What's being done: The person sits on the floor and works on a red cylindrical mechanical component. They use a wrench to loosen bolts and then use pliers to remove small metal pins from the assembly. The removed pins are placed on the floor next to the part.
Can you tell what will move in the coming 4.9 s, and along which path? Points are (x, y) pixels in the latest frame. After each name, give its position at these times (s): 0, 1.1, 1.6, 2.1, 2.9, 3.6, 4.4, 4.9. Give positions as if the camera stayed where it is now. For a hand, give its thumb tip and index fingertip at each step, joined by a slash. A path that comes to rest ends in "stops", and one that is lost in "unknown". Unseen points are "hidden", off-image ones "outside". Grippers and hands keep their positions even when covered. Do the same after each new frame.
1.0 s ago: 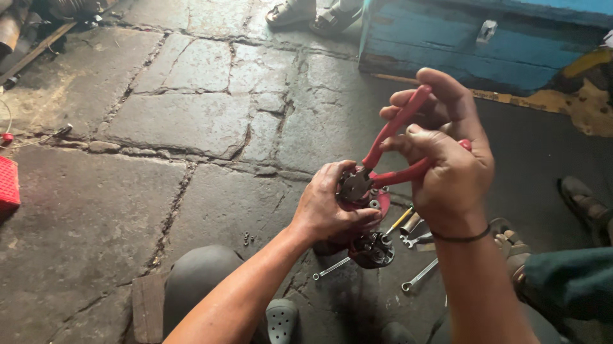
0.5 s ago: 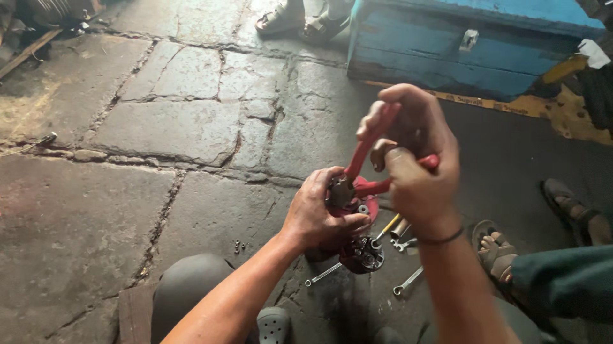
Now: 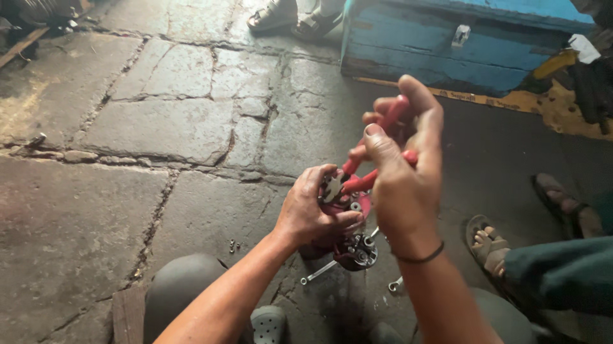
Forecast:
red-handled pliers: (358, 167) (359, 169) (348, 175) (351, 172) (419, 163) (382, 170) (415, 158) (415, 163)
left hand: (357, 217)/(333, 167) (357, 216)/(336, 168) (356, 216)/(335, 168) (352, 220)/(331, 172) (323, 204)/(320, 192) (324, 204)/(319, 190) (322, 200)/(320, 191) (325, 199)/(322, 192)
right hand: (376, 133)/(403, 84) (385, 143)/(393, 87) (373, 143)/(381, 110) (366, 148)/(379, 109) (472, 136)/(495, 74) (427, 141)/(443, 83) (459, 138)/(489, 79) (459, 136)/(483, 83)

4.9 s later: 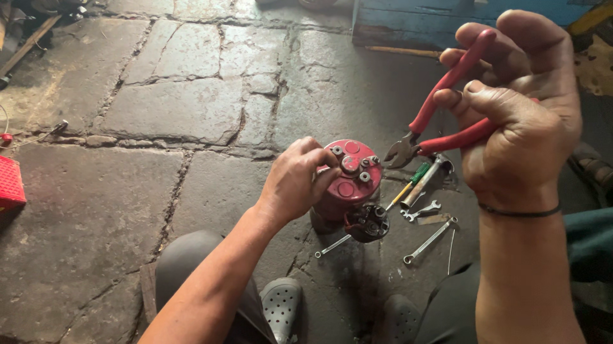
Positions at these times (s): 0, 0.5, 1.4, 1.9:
red-handled pliers: (431, 126) (431, 133) (404, 154) (448, 197)
left hand: (337, 172)/(334, 165) (271, 110)/(273, 112) (233, 223)/(234, 225) (261, 117)/(261, 119)
right hand: (482, 92)/(511, 27) (476, 108)/(497, 46) (378, 145)/(378, 111) (467, 166)/(471, 147)

